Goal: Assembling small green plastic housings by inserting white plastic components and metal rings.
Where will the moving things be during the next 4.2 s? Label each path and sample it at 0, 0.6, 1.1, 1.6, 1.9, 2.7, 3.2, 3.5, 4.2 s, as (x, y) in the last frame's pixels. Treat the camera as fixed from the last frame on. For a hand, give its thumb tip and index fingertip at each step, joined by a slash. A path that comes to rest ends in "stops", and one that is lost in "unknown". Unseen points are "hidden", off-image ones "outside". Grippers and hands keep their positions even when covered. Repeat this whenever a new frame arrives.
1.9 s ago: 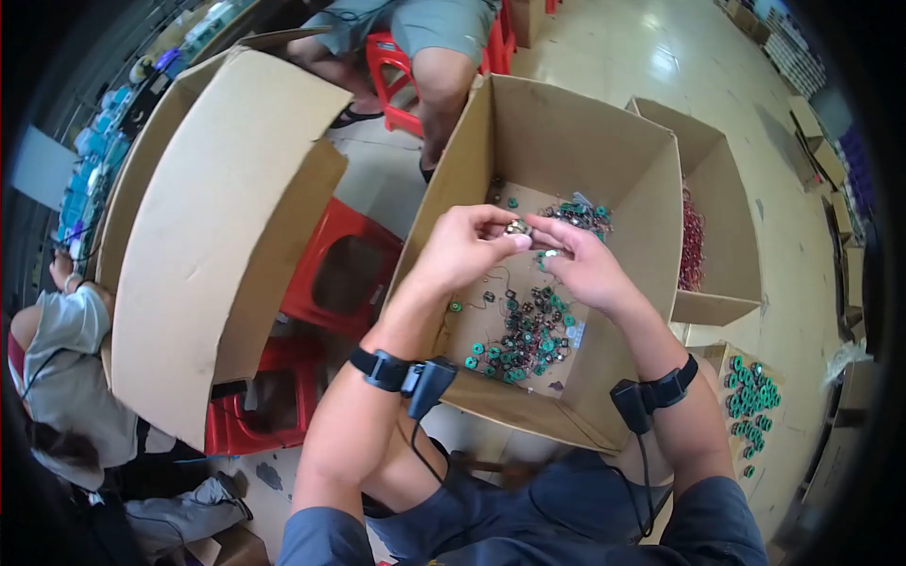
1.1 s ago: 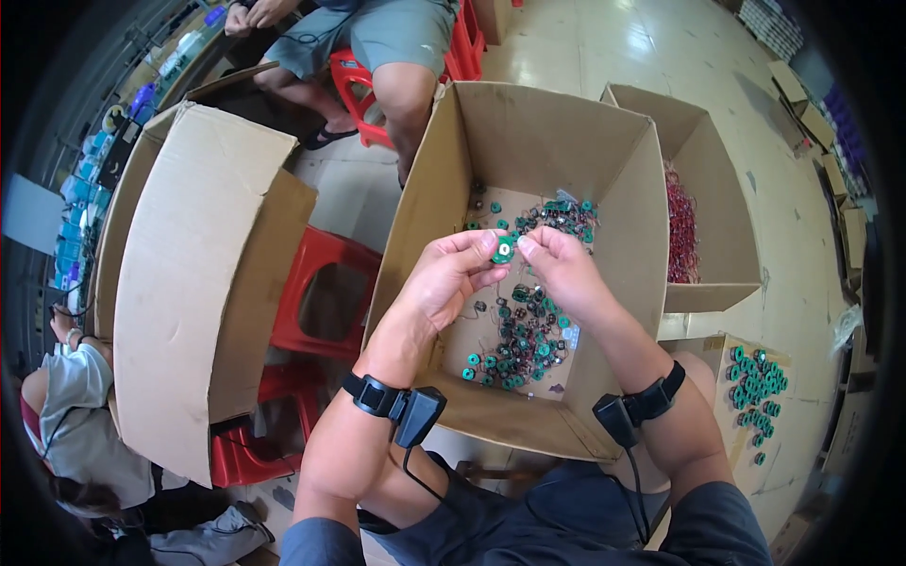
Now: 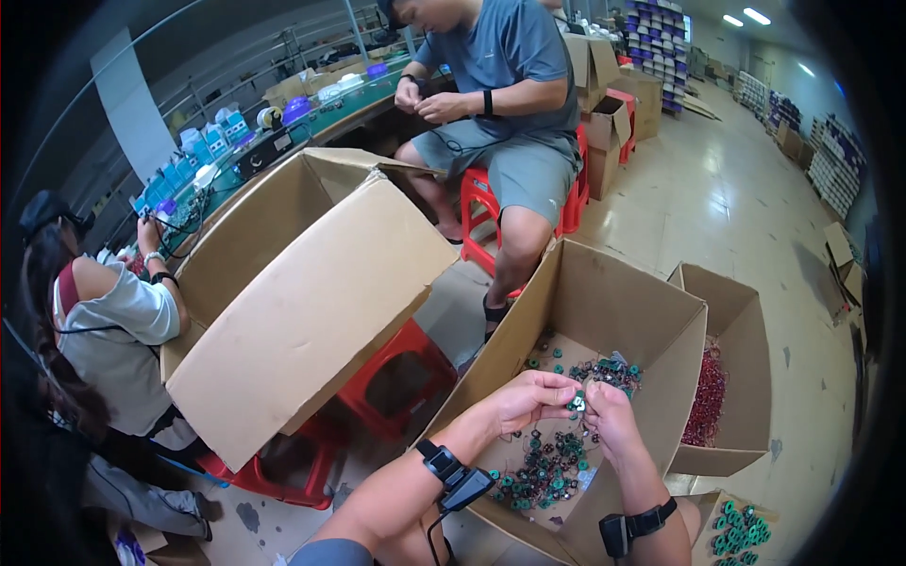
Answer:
green round housing: (576, 405) (578, 411) (566, 406) (565, 400) (560, 395) (566, 399) (567, 391) (562, 389) (562, 385)
left hand: (568, 384)/(577, 385) (573, 402)/(579, 396) (561, 393)/(567, 389) (559, 394)/(569, 390) (555, 385)/(562, 381) (555, 380)/(566, 380) (561, 382)/(572, 382) (551, 373)/(560, 377) (552, 373)/(560, 370)
right hand: (587, 386)/(588, 403) (587, 388)/(589, 407) (583, 389)/(576, 405) (580, 381)/(575, 398) (580, 383)/(575, 401) (583, 379)/(580, 397) (588, 374)/(576, 391) (573, 385)/(562, 401) (586, 373)/(578, 386)

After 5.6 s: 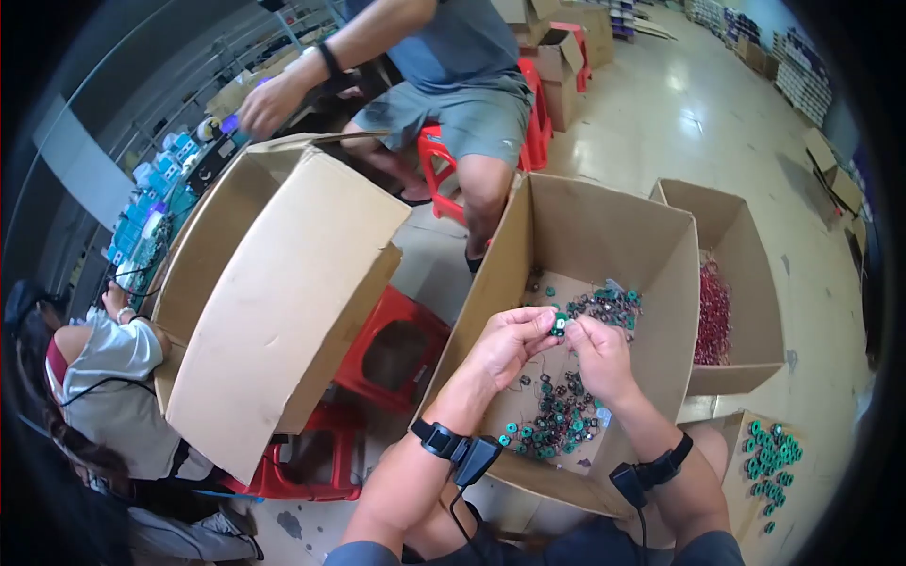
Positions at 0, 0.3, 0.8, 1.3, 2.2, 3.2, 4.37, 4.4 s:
green round housing: (559, 324) (530, 298) (538, 352) (566, 384) (551, 353) hidden hidden hidden
green round housing: hidden hidden hidden (614, 341) (575, 332) (559, 331) stops
left hand: (548, 314)/(555, 308) (516, 294)/(524, 285) (546, 343)/(562, 327) (586, 366)/(593, 367) (570, 327)/(577, 327) (561, 328)/(559, 322) stops
right hand: (572, 322)/(572, 344) (573, 328)/(568, 351) (616, 298)/(607, 315) (654, 271)/(650, 285) (590, 330)/(596, 333) (568, 325)/(574, 330) stops

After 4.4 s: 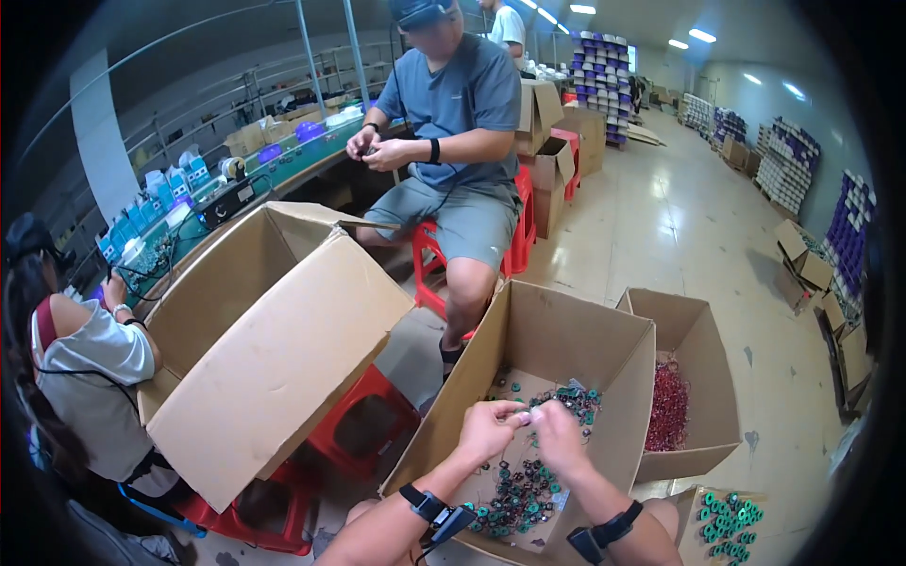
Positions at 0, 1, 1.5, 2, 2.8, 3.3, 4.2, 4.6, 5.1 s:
green round housing: hidden hidden hidden hidden (503, 442) (505, 438) (532, 426) (551, 425) (707, 462)
green round housing: (524, 416) (516, 412) (509, 410) (500, 417) (542, 426) (546, 429) (555, 435) (562, 436) (703, 470)
left hand: (524, 412)/(522, 405) (514, 413)/(514, 401) (513, 407)/(512, 397) (502, 420)/(501, 412) (522, 413)/(526, 420) (519, 426)/(527, 415) (529, 420)/(536, 408) (550, 424)/(552, 405) (533, 418)/(540, 415)
right hand: (536, 410)/(540, 415) (529, 410)/(525, 427) (517, 419)/(519, 439) (550, 397)/(549, 414) (529, 436)/(535, 419) (609, 378)/(604, 385) (547, 446)/(554, 423) (547, 445)/(558, 420) (695, 470)/(708, 459)

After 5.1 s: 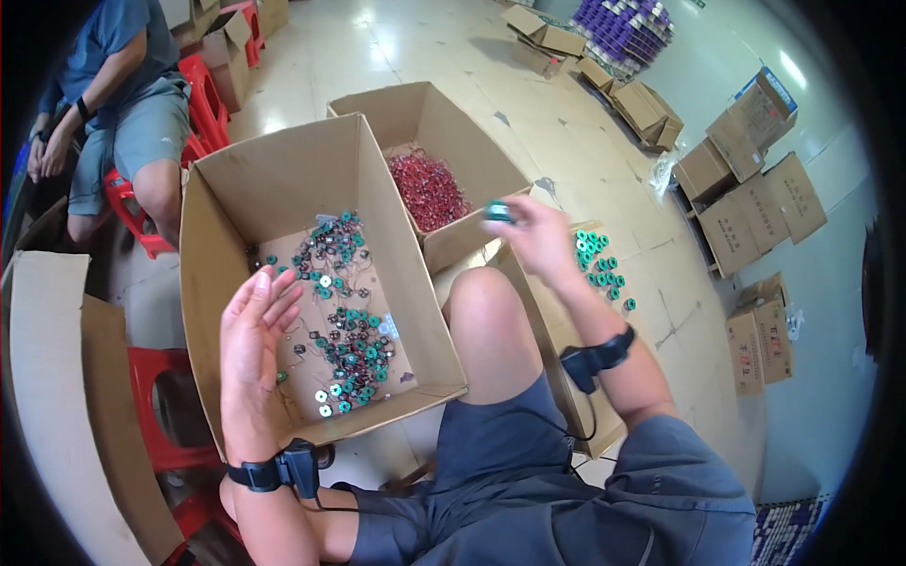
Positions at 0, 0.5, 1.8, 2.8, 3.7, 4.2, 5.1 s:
green round housing: (498, 211) (609, 306) hidden hidden hidden hidden hidden
green round housing: (500, 219) (609, 315) hidden hidden hidden hidden hidden
left hand: (259, 276)/(274, 268) (247, 283)/(259, 272) (241, 262)/(261, 288) (241, 282)/(244, 269) (247, 276)/(251, 266) stops
right hand: (490, 223)/(498, 207) (605, 320)/(615, 310) (357, 372)/(370, 371) (278, 278)/(281, 268) (265, 259)/(277, 271) (267, 263)/(280, 278) (267, 265)/(277, 285)

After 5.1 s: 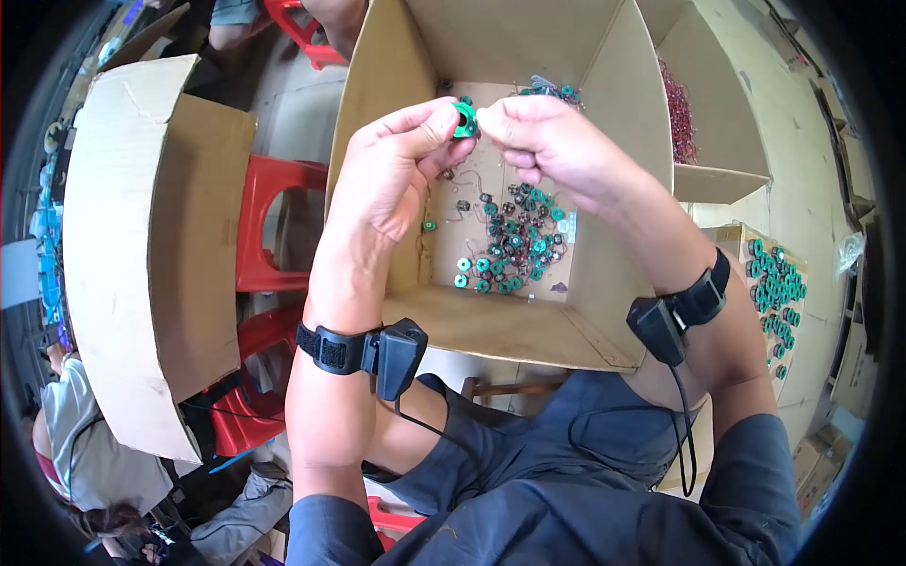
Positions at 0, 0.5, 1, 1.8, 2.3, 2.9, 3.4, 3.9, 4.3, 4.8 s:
green round housing: (463, 120) (459, 120) (459, 122) (455, 115) (443, 119) (423, 125) (505, 117) (776, 334) (765, 342) hidden
thin red wire: (478, 125) hidden hidden (474, 104) (499, 85) hidden hidden hidden hidden hidden
left hand: (448, 114)/(456, 107) (444, 109)/(451, 107) (439, 109)/(450, 108) (435, 106)/(446, 103) (422, 102)/(442, 95) (405, 116)/(417, 110) (458, 106)/(482, 111) (452, 119)/(465, 106) (464, 126)/(475, 116) (457, 124)/(476, 104)
right hand: (480, 108)/(486, 141) (461, 113)/(461, 142) (460, 115)/(463, 141) (471, 86)/(475, 111) (509, 72)/(520, 98) (666, 41)/(712, 43) (508, 141)/(510, 100) (769, 329)/(779, 328) (760, 346)/(772, 344) (649, 196)/(648, 168)

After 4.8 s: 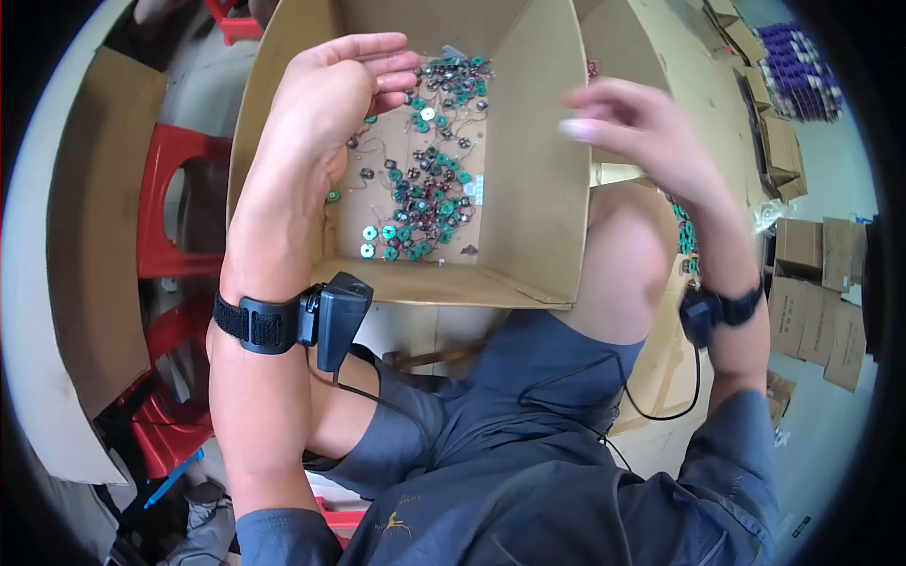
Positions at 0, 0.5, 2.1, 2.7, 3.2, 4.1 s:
green housing with red wire: hidden hidden (404, 57) (374, 58) (379, 56) (407, 90)
green housing with wire: hidden hidden (451, 29) (413, 58) (424, 61) (428, 107)
left hand: (383, 58)/(403, 42) (363, 43)/(378, 37) (395, 49)/(405, 44) (370, 43)/(397, 48) (374, 53)/(396, 56) (398, 79)/(412, 77)
right hand: (576, 132)/(572, 110) (389, 242)/(382, 231) (451, 29)/(440, 10) (444, 52)/(438, 48) (451, 53)/(441, 45) (457, 96)/(447, 87)

